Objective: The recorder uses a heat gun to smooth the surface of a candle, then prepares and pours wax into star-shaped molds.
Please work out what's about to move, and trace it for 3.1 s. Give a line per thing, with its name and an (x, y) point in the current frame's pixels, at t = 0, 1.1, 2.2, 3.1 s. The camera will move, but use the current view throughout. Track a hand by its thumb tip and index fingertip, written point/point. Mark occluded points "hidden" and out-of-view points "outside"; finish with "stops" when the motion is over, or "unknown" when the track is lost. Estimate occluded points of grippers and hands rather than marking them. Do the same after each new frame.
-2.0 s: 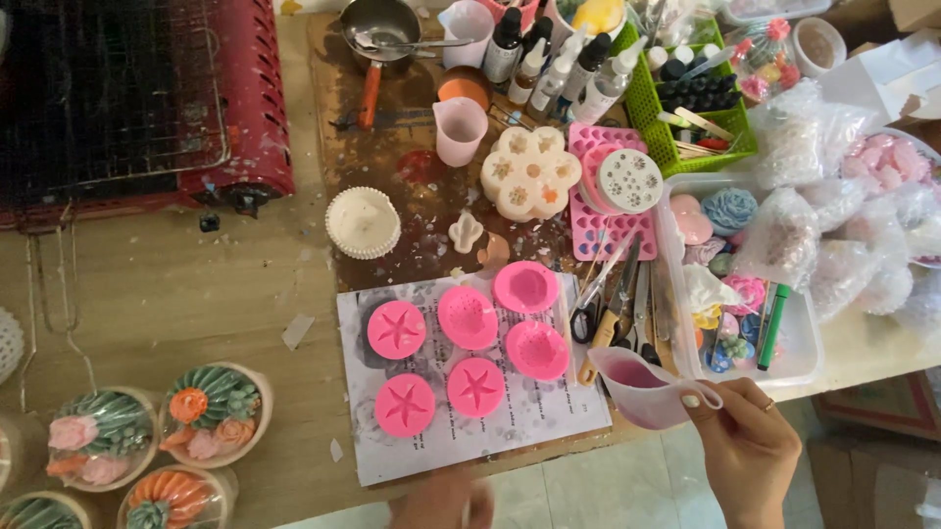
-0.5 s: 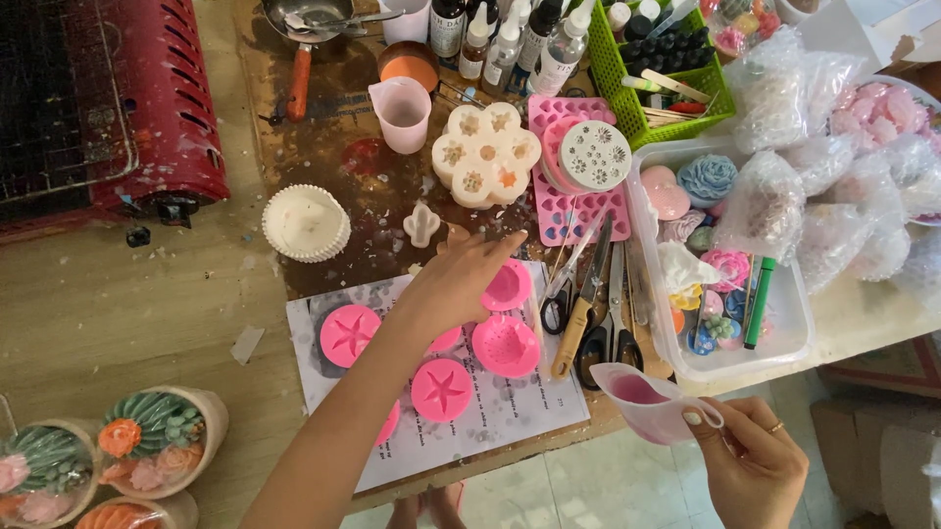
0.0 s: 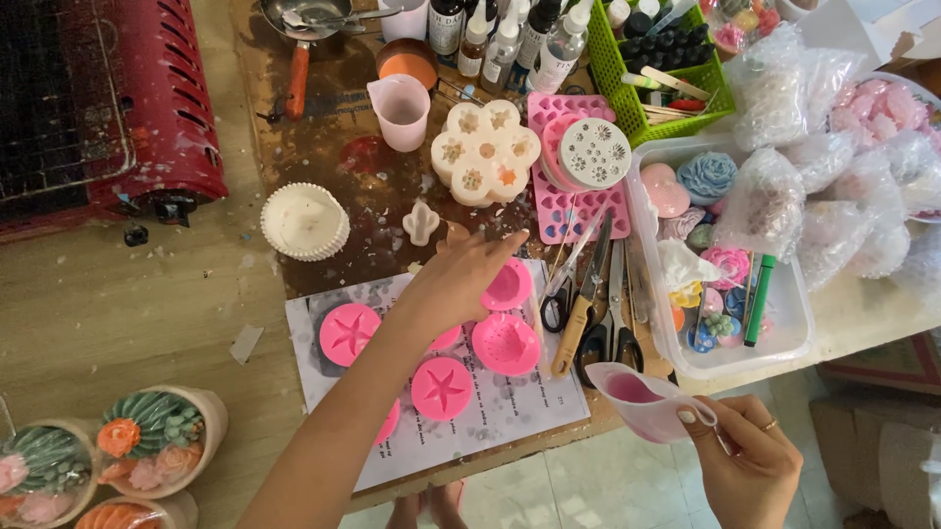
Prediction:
translucent pouring cup with pink wax: (644, 404) (629, 405) (596, 391) (594, 391)
left hand: (475, 311)/(519, 231) (461, 401)/(449, 353) (452, 470)/(441, 437) (455, 477)/(446, 447)
right hand: (684, 410)/(696, 395) (667, 406)/(680, 388) (637, 388)/(637, 366) (635, 391)/(633, 368)

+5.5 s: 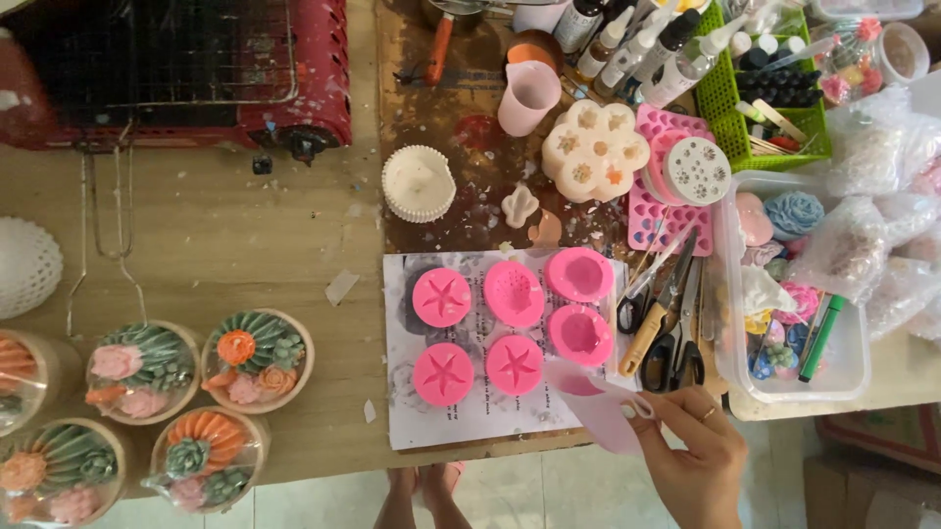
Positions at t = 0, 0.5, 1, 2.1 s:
translucent pouring cup with pink wax: (594, 407) (596, 348) (620, 338) (662, 374)
right hand: (637, 410)/(643, 390) (636, 345)/(636, 326) (662, 337)/(670, 320) (708, 375)/(721, 367)

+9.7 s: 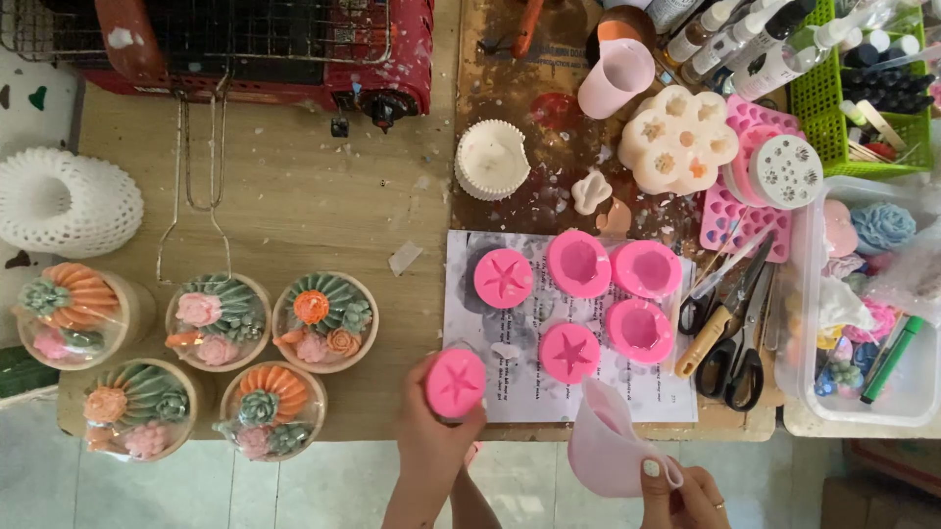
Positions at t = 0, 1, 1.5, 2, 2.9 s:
translucent pouring cup with pink wax: (610, 445) (561, 444) (541, 432) (540, 432) (548, 436)
pink starfish silicone mold: (456, 382) (504, 356) stops
left hand: (479, 404)/(438, 358) (501, 393)/(488, 330) (465, 395)/(464, 321) stops
right hand: (650, 463)/(657, 461) (590, 447)/(603, 429) (567, 428)/(580, 413) (567, 428)/(581, 414) (576, 441)/(592, 426)

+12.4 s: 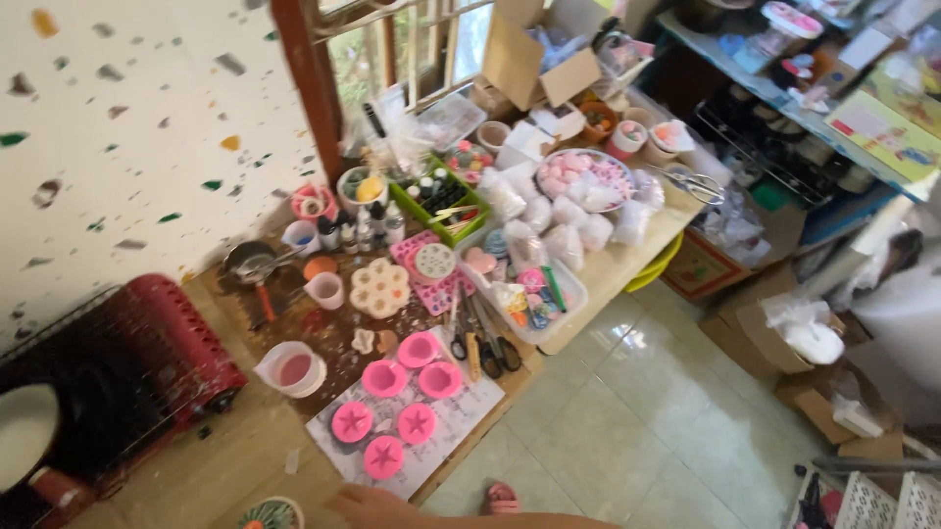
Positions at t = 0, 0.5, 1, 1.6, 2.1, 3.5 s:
white bubble-wrapped bundle: (632, 223) (632, 223) (632, 223) (646, 220) (661, 177) (561, 150)
long bubble-wrapped bundle: (595, 195) (595, 195) (595, 195) (603, 190) (594, 188) (552, 174)
right hand: (346, 524)/(328, 500) (647, 419)/(644, 426) (637, 249)/(644, 252) (642, 235)/(633, 241) (655, 199)/(641, 202) (657, 185)/(656, 187)

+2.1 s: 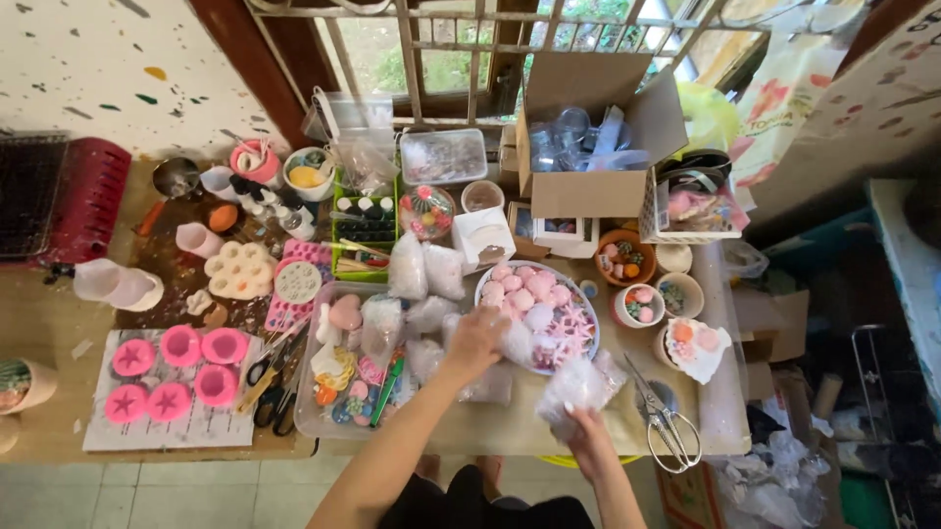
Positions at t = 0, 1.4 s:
white bubble-wrapped bundle: (572, 394) (477, 276)
long bubble-wrapped bundle: (513, 339) (507, 287)
pinkish bubble-wrapped bundle: (609, 375) (591, 383)
left hand: (497, 351)/(505, 321) (335, 454)/(317, 442)
right hand: (570, 407)/(565, 395) (605, 393)/(613, 392)

